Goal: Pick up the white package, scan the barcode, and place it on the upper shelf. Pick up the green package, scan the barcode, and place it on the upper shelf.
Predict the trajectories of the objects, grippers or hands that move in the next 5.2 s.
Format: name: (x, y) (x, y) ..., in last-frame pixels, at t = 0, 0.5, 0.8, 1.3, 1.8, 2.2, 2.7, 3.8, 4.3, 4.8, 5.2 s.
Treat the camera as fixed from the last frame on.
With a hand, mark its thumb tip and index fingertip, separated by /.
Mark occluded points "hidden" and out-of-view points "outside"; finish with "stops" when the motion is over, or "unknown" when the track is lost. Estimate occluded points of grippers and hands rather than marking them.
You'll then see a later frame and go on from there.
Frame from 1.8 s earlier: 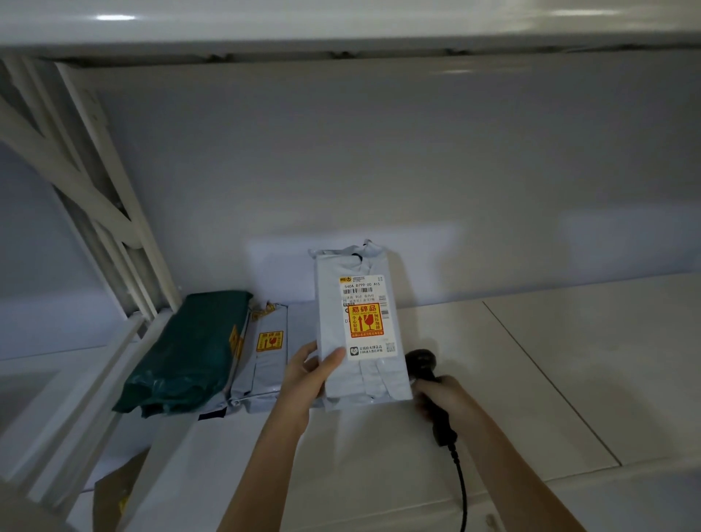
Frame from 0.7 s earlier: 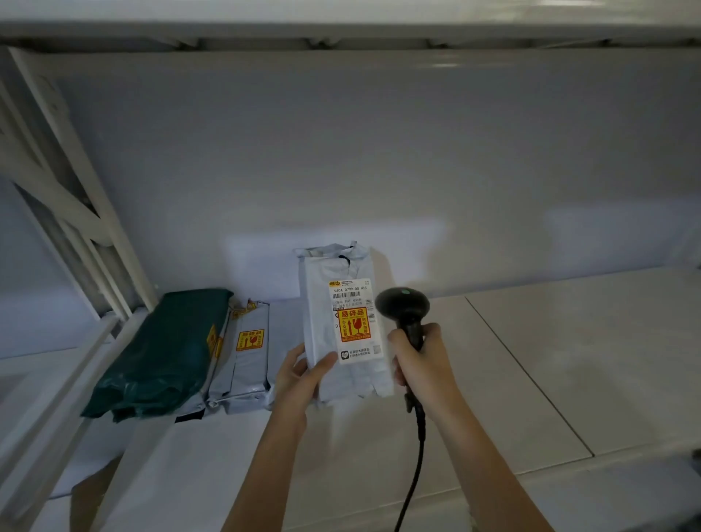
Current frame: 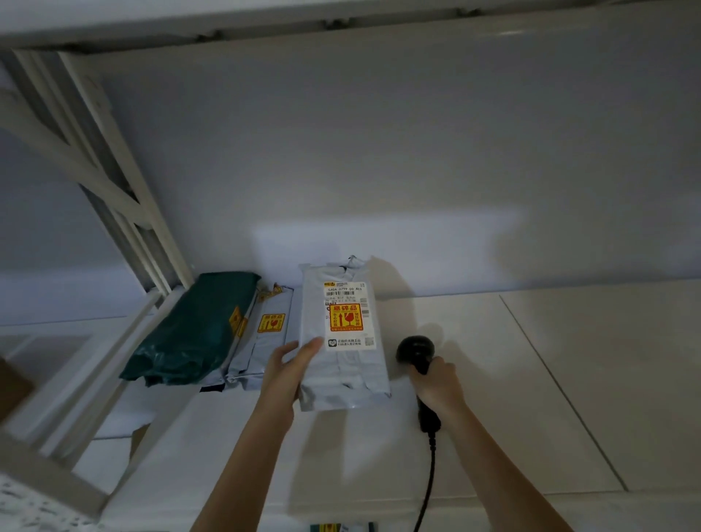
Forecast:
white package with fragile sticker and torn end: (342, 335) (374, 378) outside hidden hidden hidden outside hidden hidden hidden hidden
green package: (197, 329) (197, 329) (197, 329) (197, 329) (197, 329) (197, 329) (197, 329) (197, 329) (191, 319) (189, 316) (244, 288)
left hand: (322, 343)/(306, 343) (323, 396)/(326, 363) outside unknown
right hand: (409, 365)/(419, 376) (405, 442)/(421, 353) outside unknown

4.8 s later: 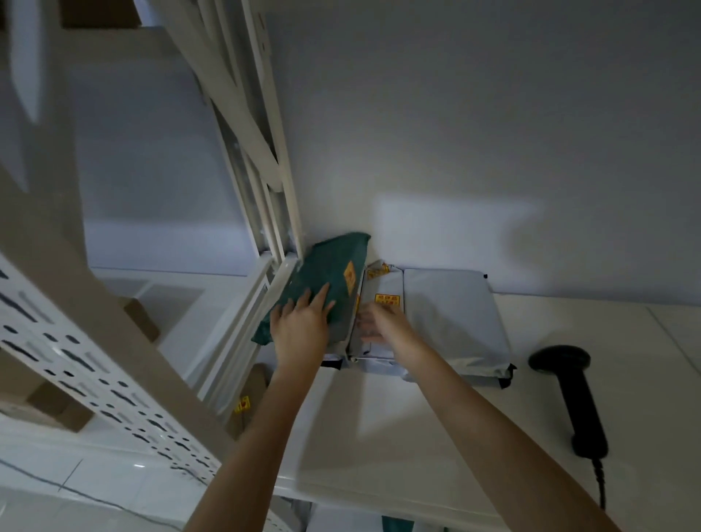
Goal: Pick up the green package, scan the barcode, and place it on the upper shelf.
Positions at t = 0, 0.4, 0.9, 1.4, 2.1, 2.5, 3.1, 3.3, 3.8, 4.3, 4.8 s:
green package: (318, 287) (381, 266) (445, 309) (492, 339) (479, 323) (482, 322) (472, 332) (488, 352) (612, 406) hidden hidden
black barcode scanner: (575, 397) (575, 397) (575, 397) (574, 393) (565, 345) (553, 346) (577, 390) (568, 400) (566, 396) stops
left hand: (328, 309)/(325, 295) (324, 261)/(330, 267) (445, 299)/(426, 284) (490, 331)/(467, 320) (482, 318)/(447, 305) (490, 317)/(460, 305) (458, 322)/(449, 316) (467, 329)/(454, 326) (594, 367)/(556, 374) unknown
right hand: (365, 307)/(357, 315) (408, 273)/(391, 270) (477, 304)/(462, 293) (556, 388)/(569, 407) (543, 360)/(551, 350) (532, 365)/(544, 362) (565, 367)/(569, 388) (557, 382)/(570, 408) outside unknown

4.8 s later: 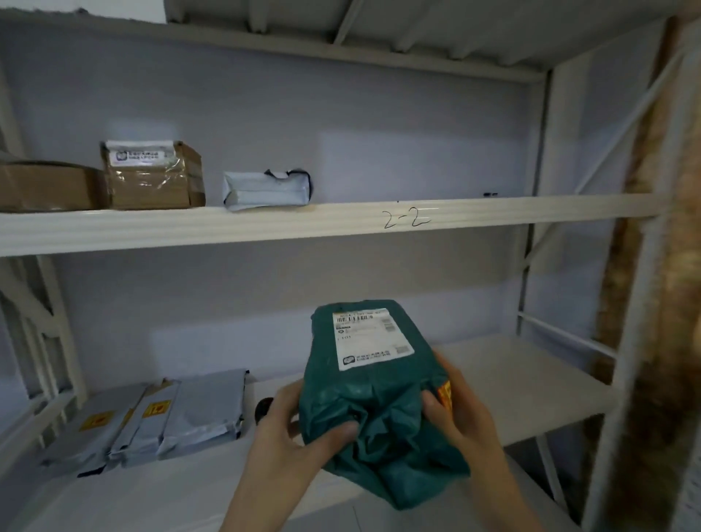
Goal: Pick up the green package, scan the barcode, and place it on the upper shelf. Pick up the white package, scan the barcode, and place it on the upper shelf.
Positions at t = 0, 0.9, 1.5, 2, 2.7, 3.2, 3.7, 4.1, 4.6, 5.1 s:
green package: (378, 395) (404, 197) (394, 187) (385, 189) hidden hidden hidden hidden hidden hidden
large flat white package: (206, 411) (206, 411) (206, 411) (206, 411) (206, 411) (206, 411) (202, 400) (195, 392) (181, 393) (179, 407)
left hand: (367, 429)/(330, 372) (381, 190)/(374, 189) (393, 197)/(367, 162) (360, 223)/(342, 187) (146, 531)/(121, 512) (179, 431)/(166, 422) (180, 430)/(173, 433) (184, 411)/(177, 424) (201, 369)/(190, 365) (159, 389)/(163, 385)
right hand: (424, 409)/(416, 345) (428, 181)/(419, 182) (409, 195)/(413, 161) (411, 227)/(418, 198) (198, 480)/(215, 454) (205, 430)/(230, 404) (218, 407)/(221, 415) (214, 399)/(227, 392) (169, 398)/(195, 372) (208, 392)/(222, 400)

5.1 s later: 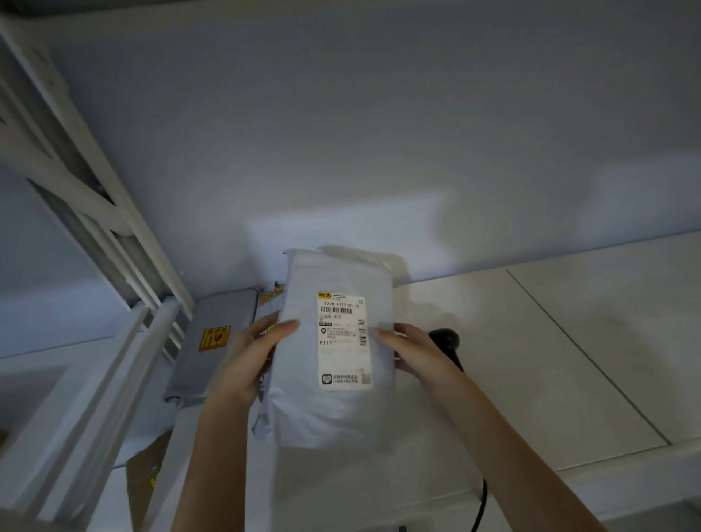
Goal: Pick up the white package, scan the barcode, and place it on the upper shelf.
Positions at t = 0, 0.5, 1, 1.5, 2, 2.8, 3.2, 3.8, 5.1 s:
large flat white package: (331, 349) (362, 344) (345, 329) (351, 306) (362, 301) (346, 309) (368, 301) (659, 439) hidden
black barcode scanner: (447, 347) (447, 347) (448, 370) (447, 325) (424, 330) (444, 358) stops
left hand: (300, 327)/(300, 315) (334, 366)/(323, 340) (319, 348)/(314, 322) (332, 325)/(325, 309) (346, 317)/(333, 299) (315, 314)/(317, 307) (330, 294)/(329, 299) (518, 426)/(493, 359) unknown
right hand: (369, 329)/(376, 329) (396, 324)/(393, 309) (429, 358)/(455, 355) (425, 325)/(424, 331) (407, 336)/(417, 353) (423, 340)/(433, 362) (450, 314)/(475, 287) outside unknown

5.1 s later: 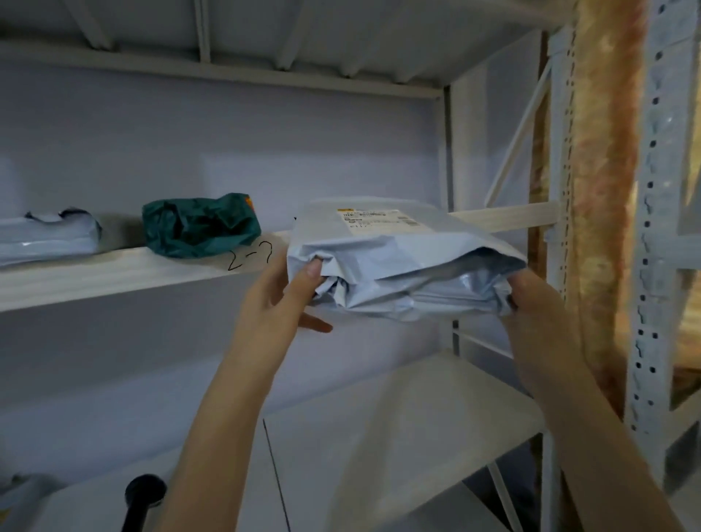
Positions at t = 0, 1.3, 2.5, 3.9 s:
large flat white package: (400, 258) (349, 205) hidden hidden
left hand: (334, 251)/(328, 245) (295, 236)/(281, 216) outside outside
right hand: (483, 265)/(458, 289) (391, 241)/(383, 235) outside outside

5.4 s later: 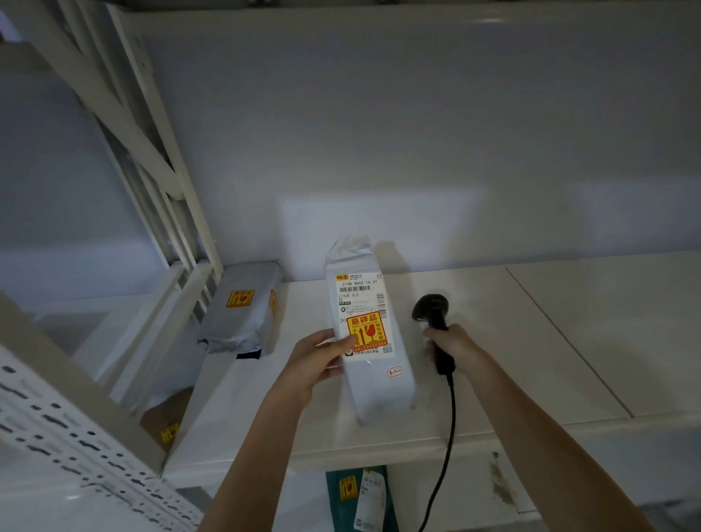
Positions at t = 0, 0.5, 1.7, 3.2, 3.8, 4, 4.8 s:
narrow white package with fragile sticker: (368, 329) (365, 314) (348, 319) (349, 305) (595, 343) outside hidden
black barcode scanner: (437, 331) (433, 307) (405, 324) (400, 327) (400, 327) (400, 327) hidden
left hand: (357, 339)/(355, 332) (356, 325)/(348, 316) (342, 333)/(335, 325) (331, 304)/(326, 311) (546, 312)/(529, 332) outside unknown
right hand: (423, 336)/(427, 342) (415, 317)/(414, 308) (385, 323)/(392, 336) (414, 313)/(423, 312) (623, 404)/(619, 344) outside unknown

